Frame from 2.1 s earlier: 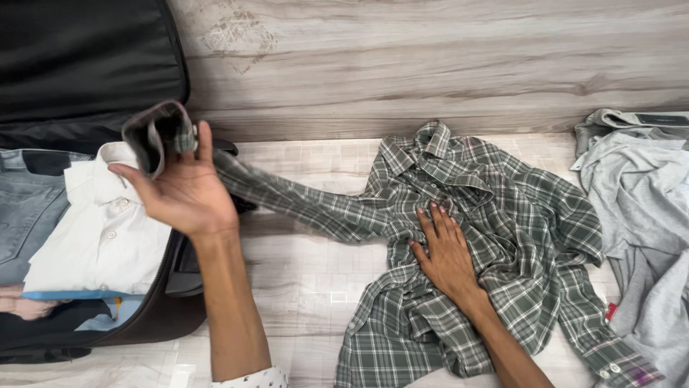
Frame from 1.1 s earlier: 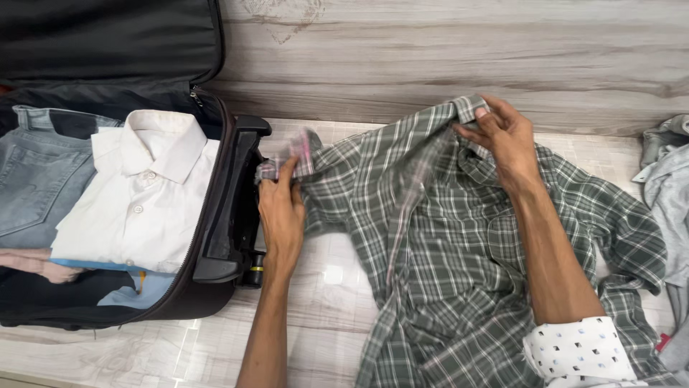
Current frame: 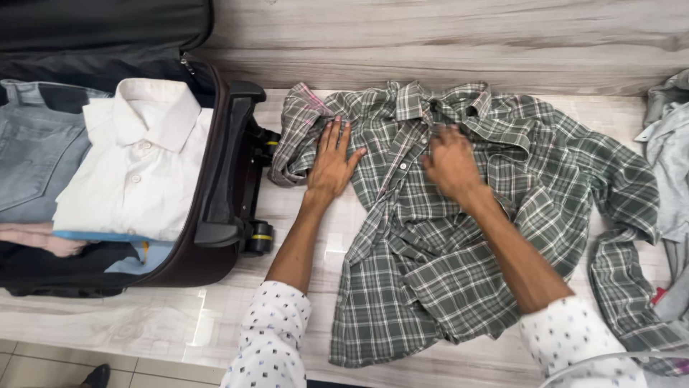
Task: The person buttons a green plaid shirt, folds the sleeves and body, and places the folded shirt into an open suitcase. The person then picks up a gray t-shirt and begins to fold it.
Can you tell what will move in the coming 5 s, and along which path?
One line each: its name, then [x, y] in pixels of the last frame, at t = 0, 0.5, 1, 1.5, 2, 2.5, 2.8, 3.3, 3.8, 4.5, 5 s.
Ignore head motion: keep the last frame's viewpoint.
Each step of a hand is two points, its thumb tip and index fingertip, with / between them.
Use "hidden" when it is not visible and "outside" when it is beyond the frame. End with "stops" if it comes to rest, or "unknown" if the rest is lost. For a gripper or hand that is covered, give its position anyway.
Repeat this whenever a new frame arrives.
green plaid shirt: [458, 210] [463, 211] [474, 211] [471, 214] [462, 203] [462, 211] [462, 215] [458, 213] [460, 215] [451, 225] [449, 236]
left hand: [363, 148]/[343, 122] [362, 149]/[346, 122] [347, 145]/[349, 112] [386, 203]/[372, 196] [378, 194]/[378, 194] [352, 203]/[344, 199] [362, 226]/[349, 214] [347, 225]/[350, 215] [323, 249]/[323, 241] [409, 273]/[406, 246] [493, 301]/[463, 299]
right hand: [421, 157]/[433, 143] [425, 294]/[414, 285] [537, 258]/[530, 251] [467, 237]/[473, 236] [464, 208]/[471, 182] [510, 250]/[521, 213] [497, 259]/[529, 257] [582, 253]/[575, 247] [653, 262]/[648, 259] [671, 259]/[665, 261] [536, 241]/[530, 229]

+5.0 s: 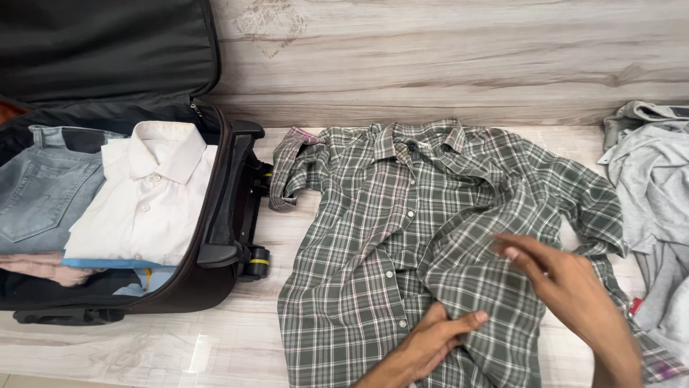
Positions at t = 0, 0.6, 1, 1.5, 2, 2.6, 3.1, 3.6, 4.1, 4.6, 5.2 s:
green plaid shirt: [431, 253] [427, 250] [427, 253] [450, 256] [460, 265] [453, 253] [453, 251] [434, 226] [433, 221] [429, 223] [428, 226]
left hand: [476, 313]/[452, 316] [435, 317]/[410, 303] [421, 306]/[421, 293] [436, 344]/[428, 316] outside/[479, 357] outside/[450, 378] [406, 264]/[386, 235] [370, 199]/[357, 173] [360, 238]/[350, 217] [359, 264]/[349, 237] [394, 287]/[392, 284]
right hand: [506, 252]/[502, 242] [526, 260]/[526, 242] [519, 280]/[535, 288] [626, 346]/[628, 343] [500, 288]/[510, 268] [493, 107]/[486, 117] [485, 213]/[492, 198] [473, 201]/[478, 182] [422, 300]/[427, 279] [536, 316]/[530, 310] [434, 285]/[460, 280]

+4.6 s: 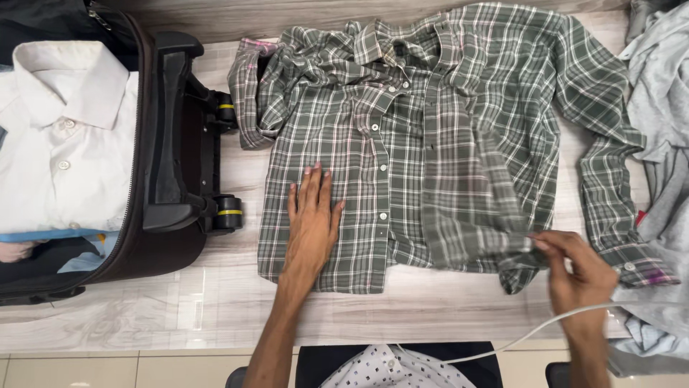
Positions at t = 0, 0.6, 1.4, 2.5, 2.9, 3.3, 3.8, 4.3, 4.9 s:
green plaid shirt: [420, 145] [418, 149] [419, 157] [417, 158] [418, 159] [418, 157] [418, 157] [417, 153] [427, 175]
left hand: [340, 201]/[326, 171] [381, 223]/[378, 219] [395, 228]/[397, 221] [394, 230]/[395, 225] [396, 230]/[396, 225] [393, 230]/[391, 227] [390, 229]/[386, 225] [287, 236]/[265, 220] [291, 280]/[278, 265]
right hand: [538, 242]/[532, 235] [426, 217]/[455, 208] [420, 239]/[423, 227] [412, 240]/[408, 230] [404, 239]/[404, 230] [401, 237]/[404, 228] [402, 233]/[399, 229] [519, 248]/[549, 239] [578, 274]/[588, 267]

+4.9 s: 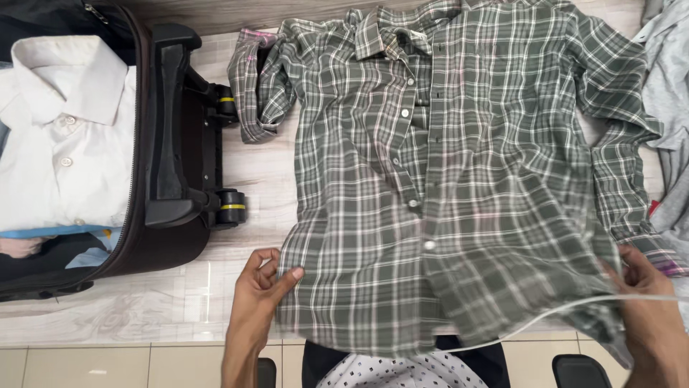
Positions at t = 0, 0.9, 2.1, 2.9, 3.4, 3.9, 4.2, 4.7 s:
left hand: [300, 270]/[287, 255] [374, 233]/[380, 217] [407, 200]/[409, 192] [409, 201]/[411, 194] [406, 202]/[406, 196] [406, 206]/[403, 203] [404, 202]/[402, 200] [392, 220]/[373, 186]
right hand: [594, 261]/[604, 253] [488, 334]/[470, 322] [434, 212]/[436, 202] [427, 213]/[426, 203] [418, 209]/[421, 204] [417, 209]/[418, 202] [420, 206]/[417, 202] [450, 221]/[460, 195]

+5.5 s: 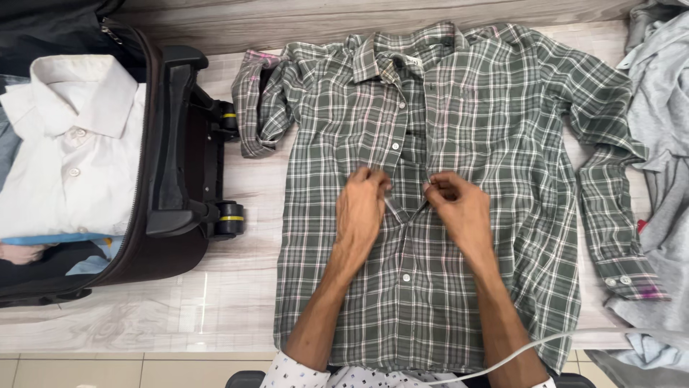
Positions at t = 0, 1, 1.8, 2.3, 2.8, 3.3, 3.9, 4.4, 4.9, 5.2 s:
green plaid shirt: [425, 189] [426, 184] [425, 185] [425, 184] [429, 197] [428, 206] [435, 206] [432, 207] stops
left hand: [383, 184]/[386, 181] [402, 180]/[404, 173] [404, 178]/[402, 175] [402, 176]/[400, 172] [386, 207]/[361, 174] [395, 167]/[399, 152] [402, 149]/[405, 147] [414, 153]/[417, 149] stops
right hand: [428, 187]/[433, 179] [416, 187]/[418, 178] [413, 185]/[414, 179] [414, 183]/[414, 179] [440, 220]/[459, 187] [411, 178]/[422, 164] [440, 163]/[445, 157] [427, 167]/[429, 160] [426, 167]/[422, 159] [423, 164]/[420, 157]

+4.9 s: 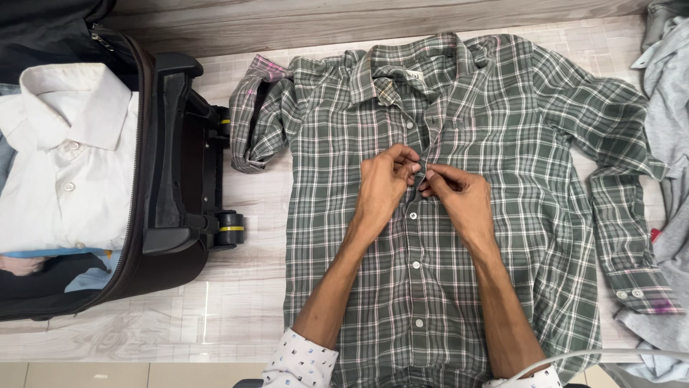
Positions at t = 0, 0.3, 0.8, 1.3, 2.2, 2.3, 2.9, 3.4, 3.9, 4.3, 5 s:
green plaid shirt: [433, 216] [433, 215] [432, 215] [431, 216] [429, 254] [430, 253] [431, 254] [431, 254] [431, 253] [431, 252] [429, 278]
left hand: [416, 163]/[418, 158] [414, 162]/[416, 159] [414, 166]/[409, 166] [388, 165]/[375, 135] [406, 175]/[405, 168] [408, 174]/[405, 168] [415, 165]/[411, 161] [412, 165]/[414, 162] [413, 167]/[411, 163] [410, 168]/[406, 164] [370, 201]/[369, 195]
right hand: [429, 176]/[425, 168] [426, 173]/[424, 166] [425, 171]/[424, 165] [445, 171]/[445, 148] [423, 182]/[431, 165] [430, 178]/[432, 167] [430, 180]/[429, 167] [433, 178]/[426, 169] [425, 173]/[423, 169] [422, 171]/[419, 169] [454, 182]/[467, 163]

